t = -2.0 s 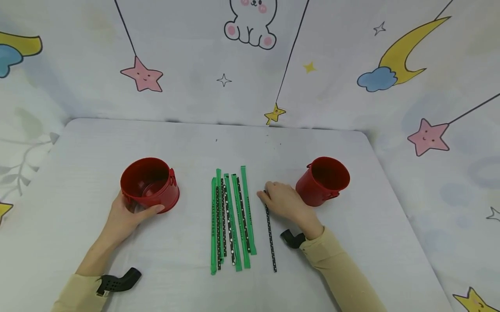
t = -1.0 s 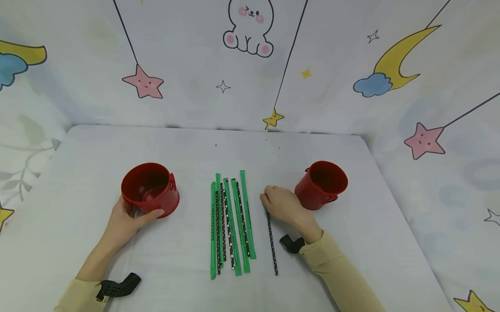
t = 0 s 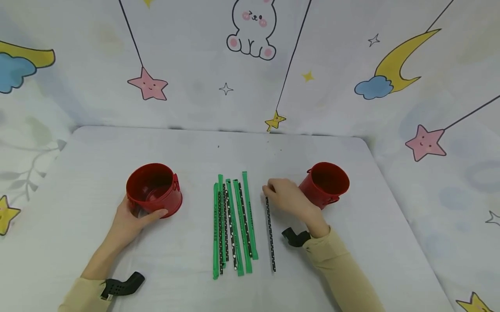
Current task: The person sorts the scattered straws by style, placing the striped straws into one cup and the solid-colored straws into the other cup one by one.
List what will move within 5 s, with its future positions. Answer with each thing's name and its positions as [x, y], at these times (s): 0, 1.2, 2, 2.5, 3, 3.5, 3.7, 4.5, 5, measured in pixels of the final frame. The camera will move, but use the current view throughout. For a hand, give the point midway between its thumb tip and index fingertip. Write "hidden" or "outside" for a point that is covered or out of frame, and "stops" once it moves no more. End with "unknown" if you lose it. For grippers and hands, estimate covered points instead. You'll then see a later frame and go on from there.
black straw with small dots: [270, 231] [236, 199] [225, 176] [216, 165] [202, 167] [186, 176] [183, 177] [166, 186] [166, 186]
right hand: [267, 195] [245, 155] [240, 152] [239, 152] [229, 157] [215, 164] [211, 167] stops

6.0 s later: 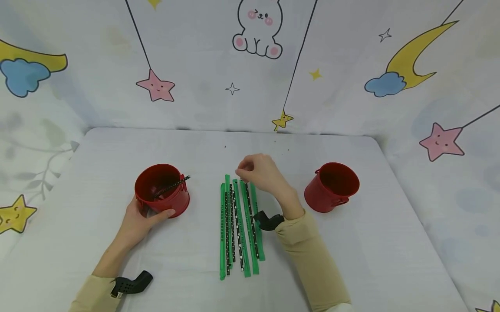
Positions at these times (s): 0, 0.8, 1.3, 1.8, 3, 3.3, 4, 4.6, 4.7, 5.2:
black patterned straw: [252, 221] [252, 221] [252, 221] [253, 220] [254, 221] [257, 221] [256, 219] [252, 212] [251, 210] [243, 200]
right hand: [238, 173] [251, 187] [250, 190] [251, 193] [249, 195] [249, 195] [252, 192] [247, 184] [246, 181] [246, 171]

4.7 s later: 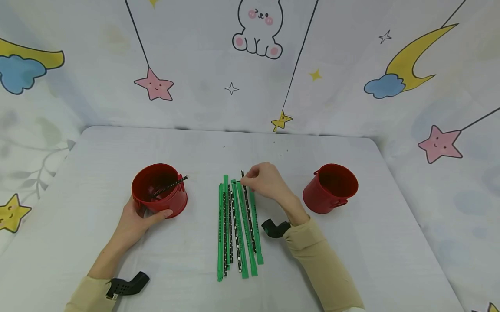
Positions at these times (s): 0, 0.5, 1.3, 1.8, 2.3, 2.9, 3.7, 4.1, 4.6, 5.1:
black patterned straw: [249, 211] [242, 200] [228, 187] [221, 177] [219, 171] [207, 172] [180, 185] [173, 184] stops
right hand: [245, 182] [245, 172] [242, 169] [244, 167] [245, 165] [231, 167] [203, 184] [201, 188] [212, 186] [216, 186]

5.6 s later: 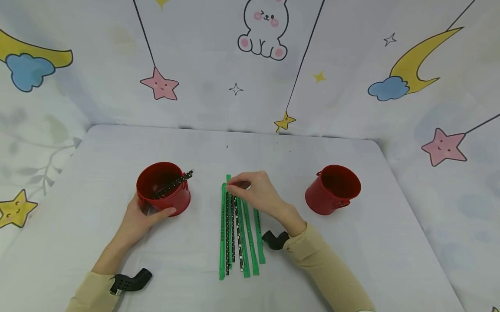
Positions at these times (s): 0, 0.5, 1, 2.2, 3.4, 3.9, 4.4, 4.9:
right hand: [228, 189] [234, 198] [235, 201] [236, 201] [238, 199] [238, 200] [237, 199] [237, 196]

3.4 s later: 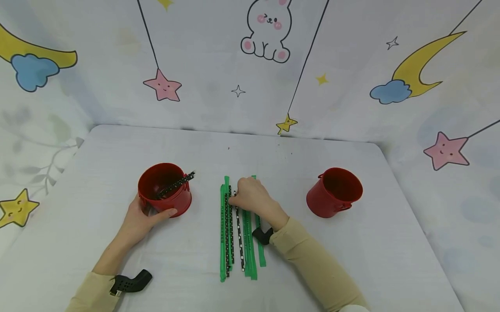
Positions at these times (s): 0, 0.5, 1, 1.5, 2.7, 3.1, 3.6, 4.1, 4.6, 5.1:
black straw with bold white pattern: [239, 231] [239, 232] [239, 230] [243, 228] [227, 205] [220, 191] [216, 182] [214, 181] [210, 178] [198, 181]
right hand: [239, 201] [239, 201] [238, 200] [238, 198] [231, 178] [231, 175] [234, 173] [236, 172] [235, 172] [223, 176]

